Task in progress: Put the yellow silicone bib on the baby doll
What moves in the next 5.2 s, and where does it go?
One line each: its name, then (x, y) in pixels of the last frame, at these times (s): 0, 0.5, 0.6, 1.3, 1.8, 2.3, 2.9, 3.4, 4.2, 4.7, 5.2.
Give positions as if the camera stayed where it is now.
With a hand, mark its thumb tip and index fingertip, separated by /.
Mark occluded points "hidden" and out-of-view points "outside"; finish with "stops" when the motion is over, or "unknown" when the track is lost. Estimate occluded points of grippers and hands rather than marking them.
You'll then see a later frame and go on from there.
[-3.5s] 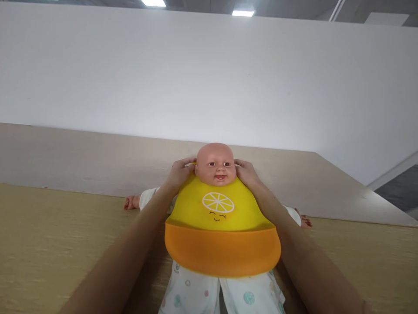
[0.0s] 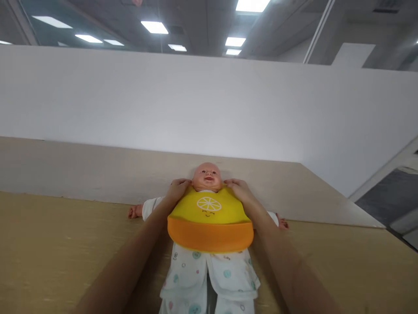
left hand: (189, 185)/(193, 187) (179, 201)/(180, 195) (178, 199)/(179, 192) (178, 199)/(181, 192) (159, 221)/(160, 204) (154, 214)/(158, 208) (155, 206)/(159, 205) (154, 205)/(158, 204) (154, 207)/(157, 205) (165, 232)/(166, 234) (172, 303)/(179, 272)
right hand: (227, 188)/(222, 185) (231, 204)/(229, 198) (231, 203)/(230, 196) (232, 197)/(230, 191) (259, 219)/(252, 208) (258, 224)/(253, 216) (258, 216)/(255, 213) (256, 215)/(255, 213) (261, 213)/(259, 213) (249, 233)/(250, 219) (248, 298)/(237, 259)

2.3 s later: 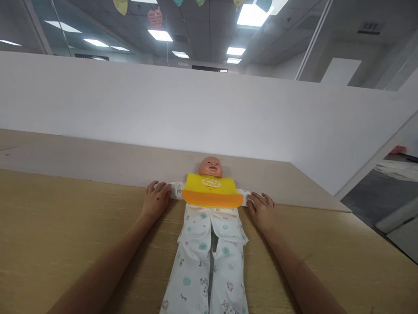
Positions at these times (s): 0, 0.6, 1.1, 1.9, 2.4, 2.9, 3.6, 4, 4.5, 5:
left hand: (170, 192)/(172, 188) (171, 186)/(173, 186) (170, 185)/(172, 186) (170, 187)/(172, 186) (179, 203)/(180, 205) (188, 244)/(192, 226) (183, 239)/(187, 238) (185, 232)/(184, 234) (183, 237)/(183, 236) (187, 235)/(188, 234)
right hand: (251, 202)/(248, 197) (251, 197)/(249, 196) (250, 196)/(249, 196) (253, 194)/(252, 195) (243, 206)/(244, 197) (241, 247)/(234, 222) (238, 243)/(232, 238) (235, 244)/(230, 236) (240, 246)/(234, 243) (240, 243)/(234, 231)

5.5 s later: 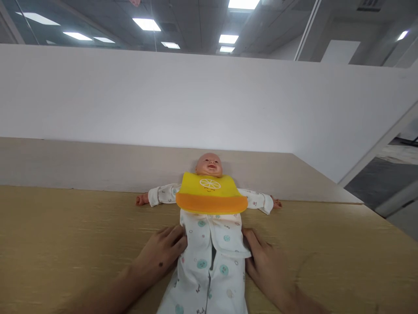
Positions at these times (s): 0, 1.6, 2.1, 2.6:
left hand: (181, 247)/(186, 248) (178, 257)/(179, 263) (159, 282)/(165, 292) (176, 182)/(175, 184)
right hand: (254, 255)/(239, 238) (247, 258)/(237, 234) (253, 240)/(244, 243) (256, 190)/(253, 195)

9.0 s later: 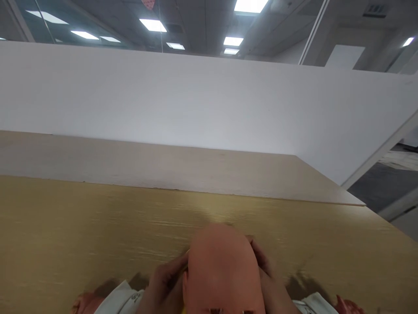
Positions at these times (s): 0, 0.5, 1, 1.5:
baby doll in white pajamas: (222, 279) (224, 288) (224, 297) (224, 299)
right hand: (239, 256)/(237, 251) (242, 248)/(239, 248) stops

